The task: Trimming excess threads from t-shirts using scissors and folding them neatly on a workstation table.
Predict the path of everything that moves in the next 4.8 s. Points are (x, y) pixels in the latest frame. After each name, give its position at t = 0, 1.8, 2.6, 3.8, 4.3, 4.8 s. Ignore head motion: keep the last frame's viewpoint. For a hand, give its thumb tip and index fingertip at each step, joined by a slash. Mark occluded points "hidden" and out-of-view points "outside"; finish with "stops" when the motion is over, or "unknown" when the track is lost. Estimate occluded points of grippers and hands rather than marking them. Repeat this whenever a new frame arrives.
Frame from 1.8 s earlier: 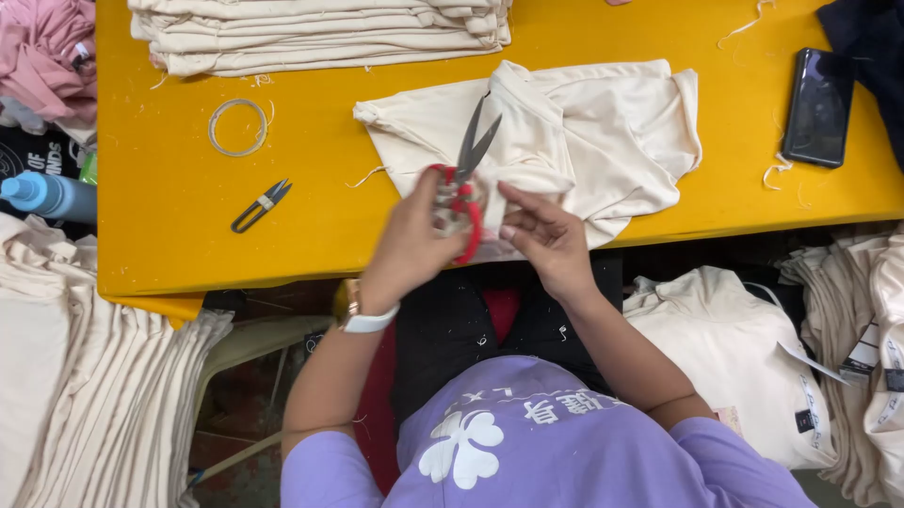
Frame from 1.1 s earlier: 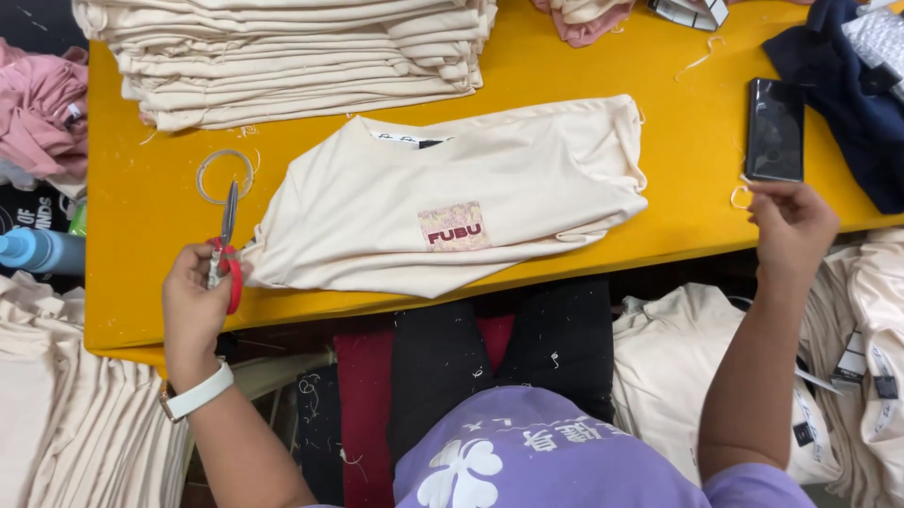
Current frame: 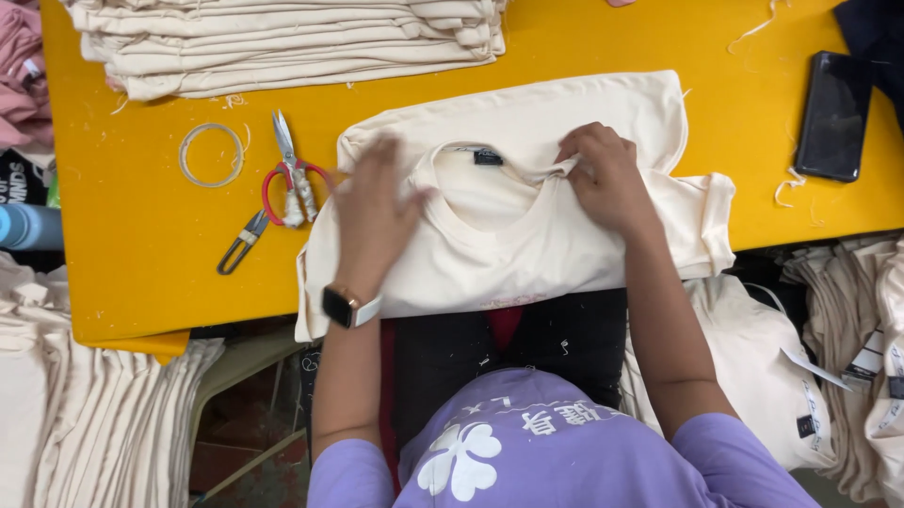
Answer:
cream FUBU t-shirt: (516, 198) (575, 191) (573, 225) (571, 135) stops
left hand: (431, 191)/(399, 142) (192, 179)/(219, 141) (228, 97)/(165, 73) (470, 264)/(475, 254) (470, 242)/(449, 199) (462, 218)/(453, 196)
right hand: (571, 173)/(564, 163) outside/(902, 126) outside (676, 160)/(674, 152) (546, 198)/(533, 182) (569, 227)/(596, 206)

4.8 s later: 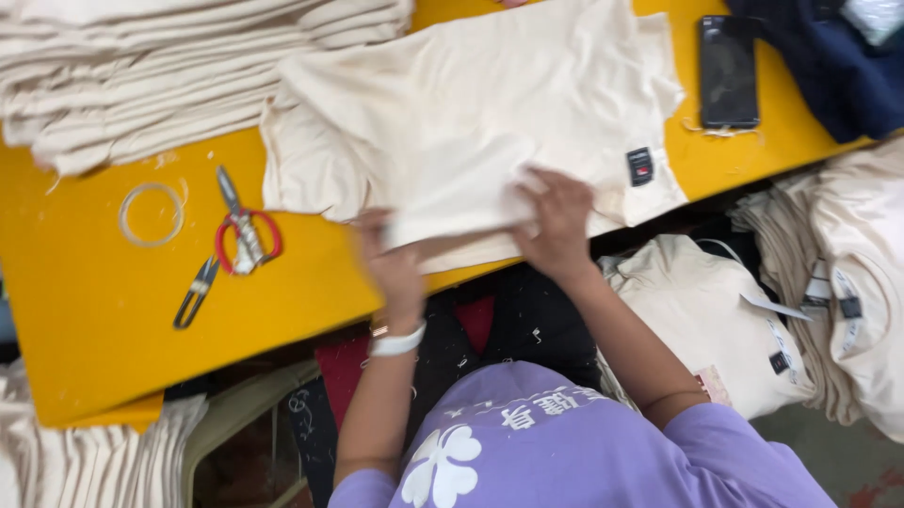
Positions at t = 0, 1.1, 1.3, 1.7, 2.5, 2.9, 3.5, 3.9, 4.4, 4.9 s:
cream FUBU t-shirt: (480, 134) (472, 150) (475, 144) (484, 139) (482, 144) (490, 151) (486, 162) (487, 170) (467, 178) (476, 168)
left hand: (400, 230)/(388, 211) (224, 258)/(214, 237) (205, 266)/(206, 246) (226, 272)/(216, 240) (280, 305)/(241, 251) (274, 313)/(274, 249) (344, 281)/(300, 264) (270, 283)/(245, 269) (304, 290)/(286, 264) (172, 238)/(123, 180)
right hand: (505, 219)/(524, 195) (705, 166)/(693, 154) (708, 167)/(695, 151) (746, 163)/(727, 139) (772, 128)/(740, 92) (747, 121)/(737, 95) (776, 150)/(759, 179) (808, 207)/(790, 210) (719, 197)/(712, 215) (715, 176)/(718, 161)

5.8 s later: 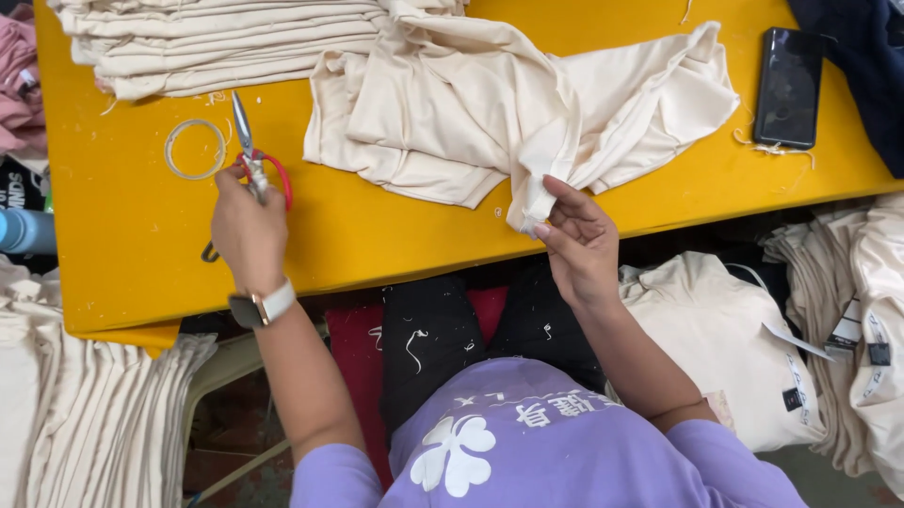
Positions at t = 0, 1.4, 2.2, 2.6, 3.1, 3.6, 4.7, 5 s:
red-handled scissors: (253, 158) (502, 248) (478, 211) (471, 198) (499, 208) (501, 208) (509, 210) (500, 210)
left hand: (282, 192)/(255, 182) (492, 285)/(498, 254) (518, 229)/(503, 210) (506, 216)/(491, 201) (500, 230)/(491, 209) (498, 226)/(493, 210) (506, 234)/(500, 220) (500, 235)/(505, 221)
right hand: (533, 232)/(550, 181) (536, 227)/(564, 175) (524, 232)/(544, 185) (523, 233)/(539, 190) (518, 235)/(531, 191) stops

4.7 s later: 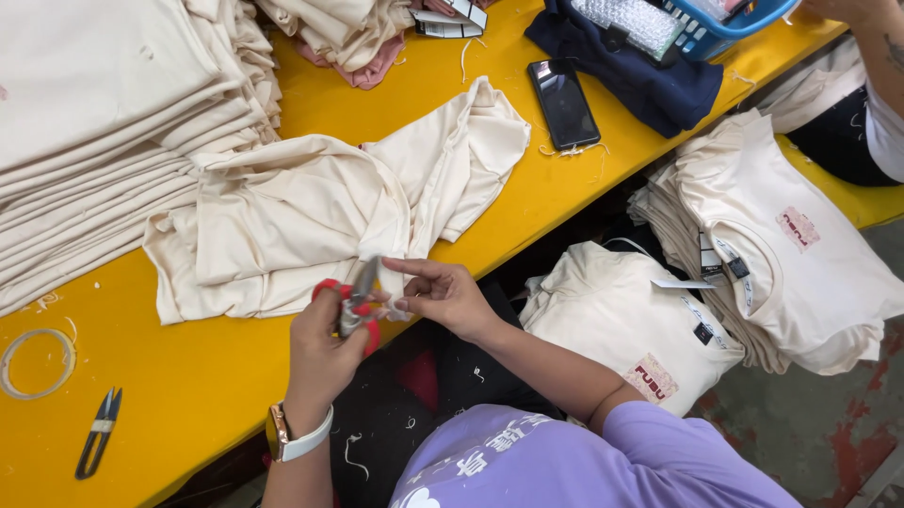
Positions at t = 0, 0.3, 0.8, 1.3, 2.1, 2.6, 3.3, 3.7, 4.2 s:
red-handled scissors: (356, 302) (347, 306) (289, 333) (264, 338) (284, 367) (277, 373) (192, 353) (168, 357) (198, 367)
left hand: (377, 316)/(363, 308) (370, 320)/(367, 307) (343, 327)/(320, 322) (337, 318)/(315, 314) (292, 392)/(295, 359) (296, 391)/(293, 349) (232, 369)/(209, 343) (225, 342)/(206, 338) (367, 294)/(363, 301)
right hand: (399, 306)/(391, 265) (394, 309)/(384, 266) (398, 311)/(389, 258) (396, 317)/(384, 268) (384, 317)/(373, 265) (376, 311)/(369, 256) (374, 308)/(367, 250) (371, 303)/(369, 242) (381, 298)/(377, 248)

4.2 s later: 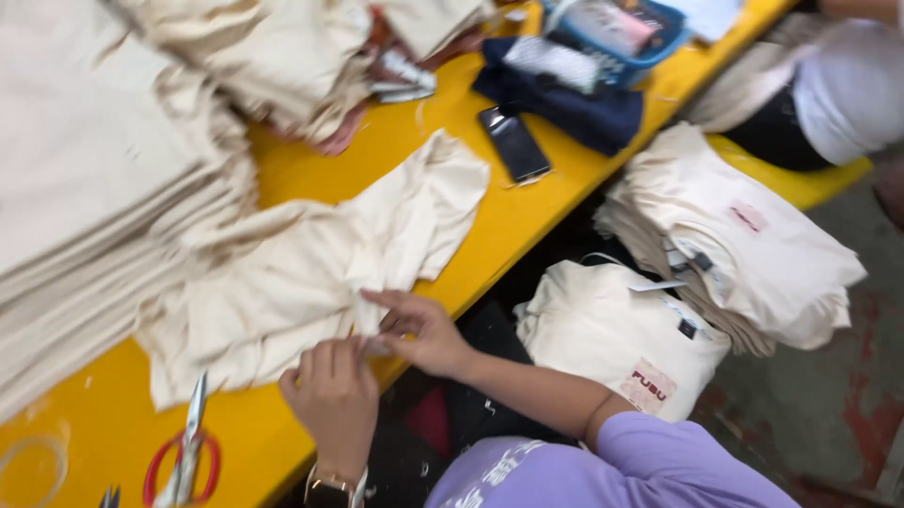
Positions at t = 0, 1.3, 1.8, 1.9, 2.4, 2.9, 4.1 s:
red-handled scissors: (188, 447) (188, 447) (268, 413) (280, 408) (326, 389) (330, 382) (324, 367)
right hand: (375, 341)/(365, 295) (404, 341)/(398, 335) (416, 334)/(411, 329) (415, 330)/(410, 326) (419, 342)/(419, 339) (431, 324)/(431, 321) (417, 323)/(403, 315)

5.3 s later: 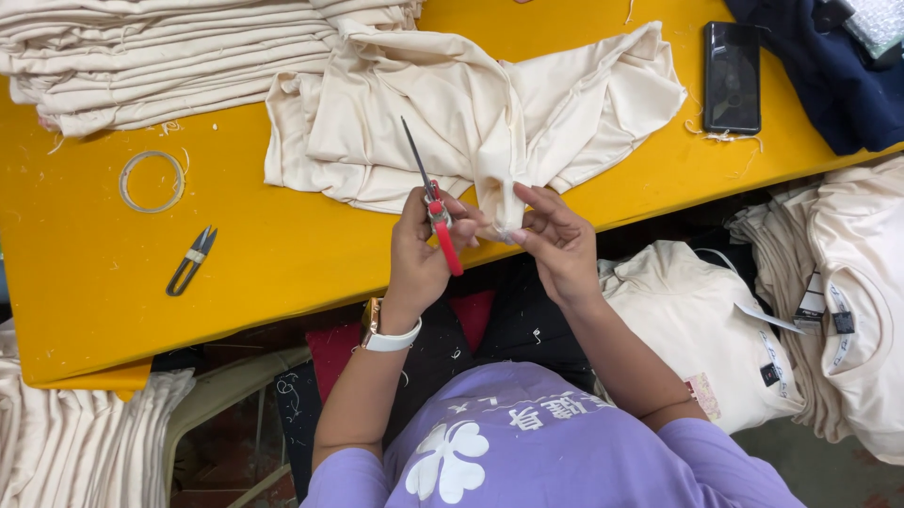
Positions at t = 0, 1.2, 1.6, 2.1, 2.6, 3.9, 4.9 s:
red-handled scissors: (434, 202) (444, 196) (442, 194) (471, 258) (473, 261) (439, 274) (464, 277)
left hand: (476, 221)/(457, 214) (488, 220)/(456, 200) (481, 216)/(453, 197) (464, 295)/(463, 259) (465, 292)/(469, 266) (465, 297)/(452, 285) (462, 306)/(457, 292)
right hand: (512, 234)/(523, 188) (512, 235)/(539, 176) (512, 232)/(538, 174) (519, 227)/(544, 168) (513, 231)/(539, 176) (489, 240)/(505, 201) (494, 243)/(508, 196)

